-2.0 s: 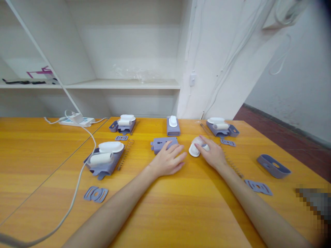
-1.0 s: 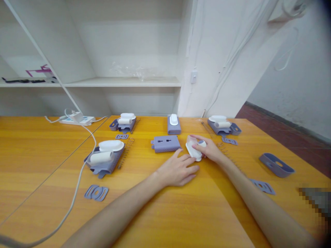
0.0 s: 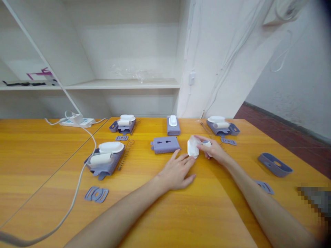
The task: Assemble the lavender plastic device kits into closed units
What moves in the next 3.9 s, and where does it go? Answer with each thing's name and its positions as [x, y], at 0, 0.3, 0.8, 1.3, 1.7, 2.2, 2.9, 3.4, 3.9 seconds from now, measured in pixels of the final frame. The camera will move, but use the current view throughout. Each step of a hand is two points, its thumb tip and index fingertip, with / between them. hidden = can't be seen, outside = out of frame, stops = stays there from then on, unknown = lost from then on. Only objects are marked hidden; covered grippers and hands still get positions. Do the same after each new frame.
white oval lid: [192, 149] [190, 151] [191, 149] [190, 155] [188, 154] [186, 153] stops
white cylindrical roller: [206, 144] [204, 146] [203, 146] [198, 151] stops
left hand: [196, 176]/[198, 160] [193, 173]/[196, 156] [192, 172]/[194, 161] [194, 165]/[189, 157] [190, 161]/[186, 156] [188, 161]/[186, 155] [188, 160]/[186, 154] stops
right hand: [197, 145]/[195, 136] [195, 149]/[193, 138] [194, 146]/[195, 137] [190, 150]/[191, 140] [191, 151]/[190, 139] [191, 153]/[189, 140] [192, 151]/[190, 140] [198, 141]/[194, 139] [191, 153]/[189, 141]

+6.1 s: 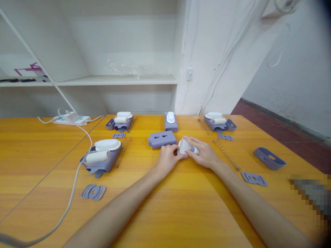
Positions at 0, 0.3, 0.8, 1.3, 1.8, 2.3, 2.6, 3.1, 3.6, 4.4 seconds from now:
left hand: [187, 156]/[182, 151] [184, 157]/[184, 150] [184, 157]/[184, 153] [184, 157]/[184, 152] [183, 157]/[184, 152] [182, 156]/[184, 152] [184, 157]/[184, 153] [188, 165]/[183, 148] [187, 162]/[182, 150] [183, 158]/[184, 152]

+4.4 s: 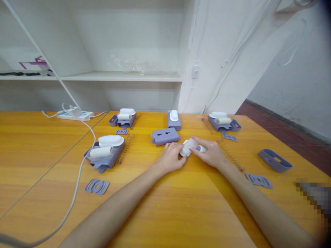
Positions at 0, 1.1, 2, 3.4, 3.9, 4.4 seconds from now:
white oval lid: [185, 148] [181, 148] [177, 146] [170, 146] [174, 150] [174, 151]
translucent plastic cup: [191, 145] [187, 149] [187, 149] [180, 150] stops
white cylindrical roller: [201, 148] [200, 149] [199, 150] [190, 155] stops
left hand: [187, 157]/[188, 150] [186, 156]/[181, 139] [184, 153]/[177, 138] [167, 134]/[167, 136] [175, 138]/[174, 138] [176, 138]/[174, 141]
right hand: [192, 149]/[192, 137] [191, 150]/[189, 144] [190, 149]/[186, 142] [183, 152]/[182, 141] stops

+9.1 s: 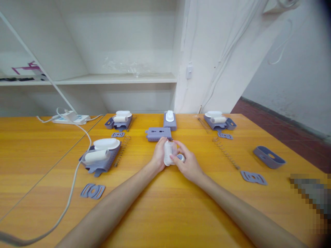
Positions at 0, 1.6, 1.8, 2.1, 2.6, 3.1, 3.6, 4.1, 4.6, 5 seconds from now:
left hand: [168, 139]/[168, 143] [169, 138]/[170, 142] [167, 138]/[170, 142] [169, 141]/[170, 143] [169, 138]/[172, 142] [175, 140]/[171, 143] [167, 138]/[169, 144] stops
right hand: [172, 156]/[172, 143] [174, 156]/[174, 142] [174, 155]/[174, 142] [175, 153]/[175, 141] [173, 154]/[174, 142] [170, 155]/[172, 142] [174, 155]/[173, 140] [171, 159]/[170, 143] [171, 159]/[171, 149] [173, 157]/[177, 149]

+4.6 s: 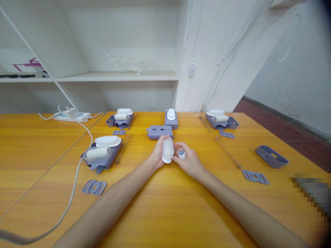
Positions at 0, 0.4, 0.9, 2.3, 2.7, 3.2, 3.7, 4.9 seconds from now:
white oval lid: [167, 152] [167, 152] [168, 152] [175, 157] [180, 158] stops
translucent plastic cup: [169, 148] [170, 148] [172, 148] [189, 134] [189, 138] [187, 138] hidden hidden
white cylindrical roller: [182, 154] [184, 153] [184, 159] [197, 143] [196, 143] [192, 139] [183, 130] [181, 133]
left hand: [169, 135]/[171, 142] [170, 137]/[172, 141] [172, 137]/[172, 141] [179, 143]/[176, 144] [179, 146]/[178, 146] [168, 138]/[162, 127] [170, 141]/[165, 128] [170, 141]/[166, 125]
right hand: [172, 157]/[173, 147] [174, 155]/[178, 147] [177, 159]/[175, 158] [189, 140]/[195, 141] [188, 141]/[196, 143] [190, 138]/[194, 131] [184, 128]/[184, 121] [181, 130]/[178, 123]

